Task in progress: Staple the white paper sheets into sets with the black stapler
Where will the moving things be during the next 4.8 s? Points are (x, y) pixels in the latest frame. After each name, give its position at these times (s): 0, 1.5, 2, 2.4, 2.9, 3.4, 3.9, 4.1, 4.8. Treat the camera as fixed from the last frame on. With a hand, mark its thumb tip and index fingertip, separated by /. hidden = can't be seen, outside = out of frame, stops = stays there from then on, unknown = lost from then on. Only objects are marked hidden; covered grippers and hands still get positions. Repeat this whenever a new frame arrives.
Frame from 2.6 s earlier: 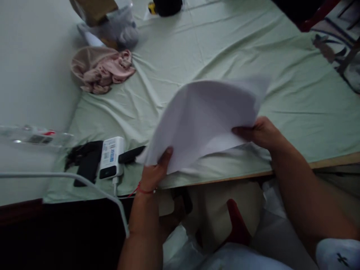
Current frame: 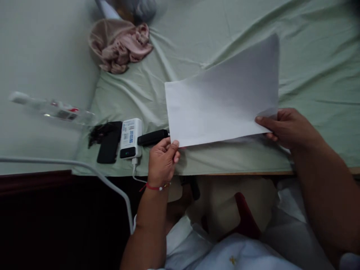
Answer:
stack of white paper sheets: (224, 101) (214, 148) (228, 112) (229, 112) (232, 124) (223, 113) (225, 105) (221, 112) (230, 92)
right hand: (250, 121)/(264, 126) (262, 131)/(260, 124) unknown

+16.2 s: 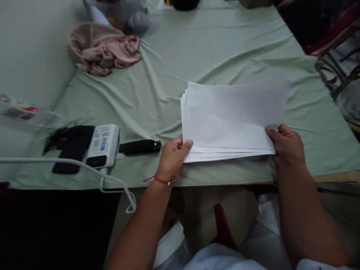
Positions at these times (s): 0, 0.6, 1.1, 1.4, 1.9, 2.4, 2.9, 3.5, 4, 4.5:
stack of white paper sheets: (232, 120) (238, 111) (235, 114) (231, 118) (234, 111) (232, 106) (232, 127) (232, 135) (230, 133) (224, 123)
left hand: (198, 137)/(193, 145) (195, 131)/(187, 145) (181, 126)/(185, 137) (189, 130)/(188, 133) (192, 131)/(191, 131) (188, 136)/(183, 127) (189, 138)/(183, 132) (193, 146)/(187, 145) (192, 145)/(184, 138) (188, 136)/(186, 130)
right hand: (263, 129)/(267, 125) (269, 126)/(274, 126) (265, 128)/(271, 126) (262, 129)/(265, 123) (269, 127)/(272, 122) (269, 134)/(278, 133) (256, 139)/(265, 129) (251, 144)/(262, 135) (249, 145)/(259, 134) (251, 138)/(254, 133)

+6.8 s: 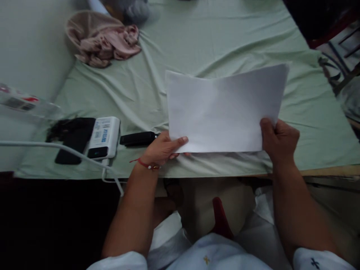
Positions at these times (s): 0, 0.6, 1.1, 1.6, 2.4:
stack of white paper sheets: (224, 113) (211, 111) (216, 99) (204, 110) (200, 114)
left hand: (195, 139)/(186, 147) (185, 140)/(179, 145) (173, 136)/(169, 132) (129, 128)/(134, 126) (148, 131)/(150, 123)
right hand: (261, 119)/(270, 136) (240, 136)/(244, 142) (240, 128)/(250, 132) (225, 130)/(238, 135) (221, 130)/(230, 135)

